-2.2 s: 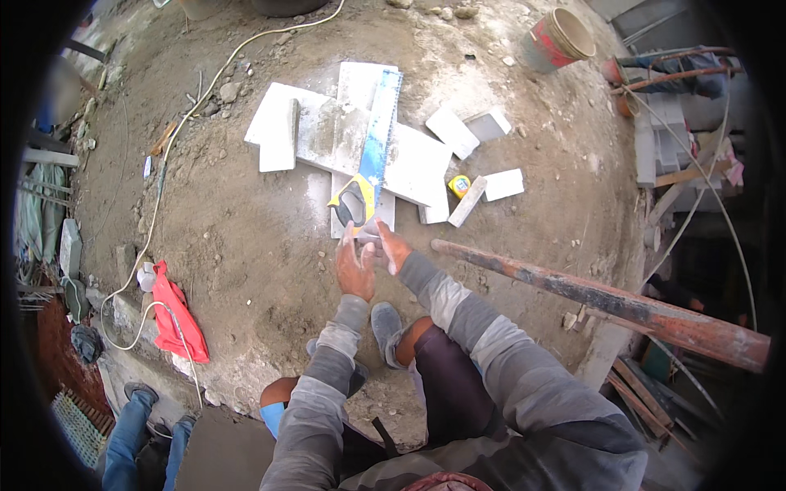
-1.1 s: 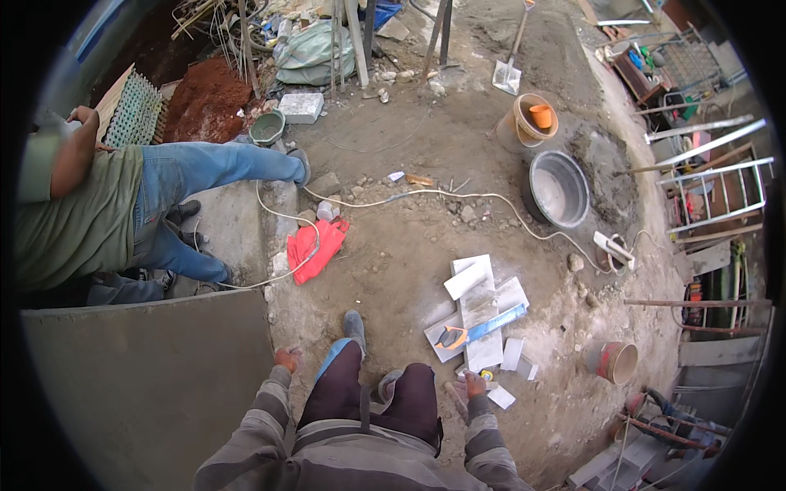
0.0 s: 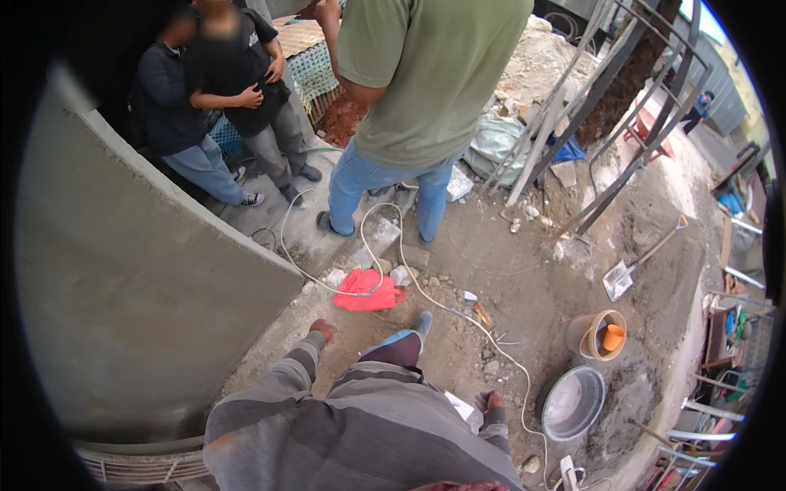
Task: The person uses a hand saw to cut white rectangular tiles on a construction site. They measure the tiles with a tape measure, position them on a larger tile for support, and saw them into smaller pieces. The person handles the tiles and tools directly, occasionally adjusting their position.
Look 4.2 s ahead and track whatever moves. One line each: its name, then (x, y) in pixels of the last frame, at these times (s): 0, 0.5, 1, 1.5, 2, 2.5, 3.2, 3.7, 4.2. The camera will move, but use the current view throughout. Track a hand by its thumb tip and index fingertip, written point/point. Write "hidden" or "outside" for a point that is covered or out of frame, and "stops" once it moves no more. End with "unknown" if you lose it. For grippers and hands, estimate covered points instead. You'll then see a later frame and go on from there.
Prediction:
thick rough white block: (458, 183) (458, 183) (458, 183) (458, 183) (458, 183) (451, 182) (460, 166) (475, 182) (529, 276)
left hand: (339, 330)/(335, 329) (402, 263)/(404, 264) (440, 275)/(438, 274) (491, 203)/(488, 206) (470, 212)/(469, 216) (448, 200)/(442, 209) (467, 181)/(451, 189) (483, 204)/(462, 200) (536, 273)/(527, 297)
right hand: (498, 390)/(487, 393) (540, 353)/(533, 355) (584, 289)/(576, 292) (560, 211)/(553, 215) (518, 205)/(509, 215) (519, 206)/(515, 217) (522, 213)/(518, 222) (542, 180)/(541, 187) (516, 152)/(519, 158)

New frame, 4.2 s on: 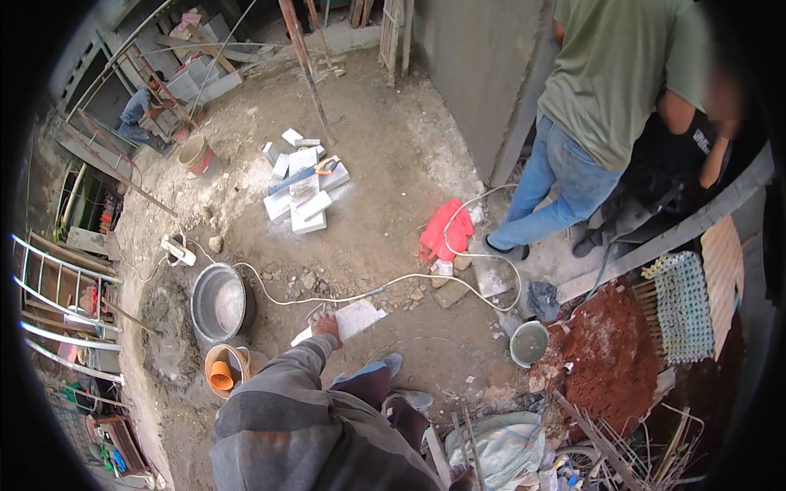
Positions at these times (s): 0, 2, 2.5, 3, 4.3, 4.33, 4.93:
thick rough white block: (344, 323) (318, 225) (331, 191) (372, 165) (372, 187) stops
small white tile offcut: hidden (315, 142) (315, 142) (315, 142) (315, 142) (315, 142) (299, 127)
left hand: (341, 343)/(331, 314) (337, 240)/(308, 261) (361, 197)/(336, 226) (394, 167)/(382, 199) (376, 202)/(385, 212) (373, 208)/(382, 217) (331, 253)/(325, 264)
right hand: (474, 462)/(465, 461) (379, 102)/(375, 105) (391, 97)/(398, 98) (346, 101)/(346, 105) (316, 155)/(314, 150) (316, 152)/(314, 147) (297, 131)/(304, 125)

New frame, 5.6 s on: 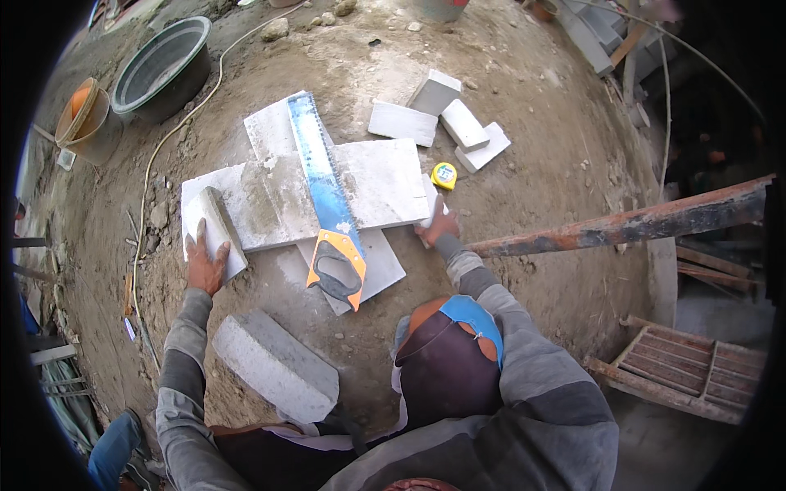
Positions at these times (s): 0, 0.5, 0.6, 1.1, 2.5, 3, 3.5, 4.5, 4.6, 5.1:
hand saw with blue blade and orange handle: (327, 200) (327, 200) (327, 200) (327, 200) (327, 200) (327, 200) (327, 200) (318, 195) (298, 190) (222, 202)
long white offcut with a grey edge: (215, 231) (222, 219) (221, 219) (248, 180) (348, 125) (174, 261) (161, 315) stops
small white tile offcut: (430, 203) (494, 142) (493, 131) (474, 118) stops
left hand: (227, 246)/(201, 220) (246, 242)/(203, 220) (251, 239)/(206, 216) (272, 220)/(237, 180) (265, 253)/(265, 233) (294, 287)/(298, 267) (244, 255)/(247, 232) (314, 289)/(335, 264) (298, 277)/(318, 249) (217, 264)/(229, 233)
right hand: (416, 230)/(445, 198) (482, 133)/(479, 142) (480, 112)/(498, 125) (283, 187)/(292, 176) (363, 109)/(359, 116) (176, 239)/(182, 221) (465, 135)/(475, 139) (367, 225)/(371, 181) (370, 222)/(372, 179) (375, 202)/(369, 164)

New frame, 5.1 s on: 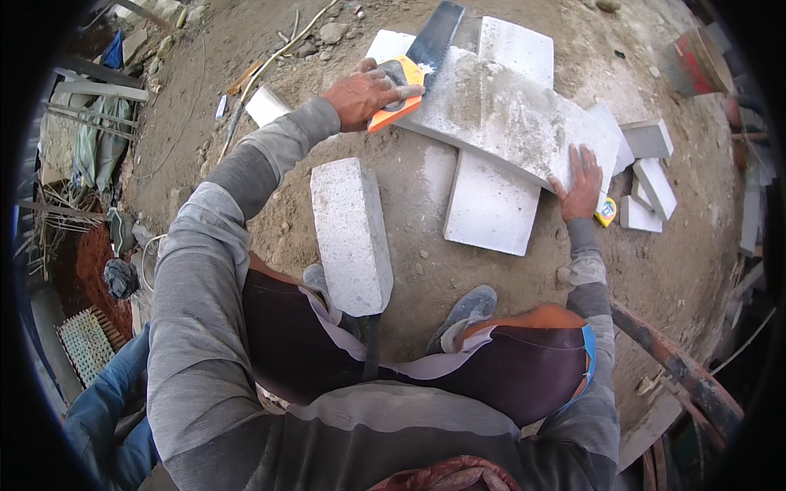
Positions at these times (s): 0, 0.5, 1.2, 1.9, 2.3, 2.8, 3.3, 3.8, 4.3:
hand saw with blue blade and orange handle: (424, 59) (273, 92) (291, 104) stops
thick rough white block: (351, 236) (351, 236) (351, 242) (378, 262) (414, 155) (518, 94) (513, 105) (490, 100) (489, 94)
yellow tape measure: (605, 211) (605, 211) (605, 211) (605, 211) (605, 211) (605, 211) (605, 211) (595, 197) (600, 220)
left hand: (376, 106)/(417, 89) (280, 128)/(299, 100) (357, 178)/(333, 176) (380, 277)/(390, 217) (335, 168)/(364, 75) (453, 85)/(444, 56) (428, 79)/(423, 71) (411, 80)/(423, 83) (404, 67)/(411, 68)
right hand: (548, 177)/(571, 144) (523, 165)/(524, 146) (402, 271)/(405, 277) (403, 276)/(376, 269) (484, 199)/(482, 175) (581, 92)/(589, 88) (576, 143)/(584, 132) (624, 189)/(630, 199) (604, 213)/(606, 233)

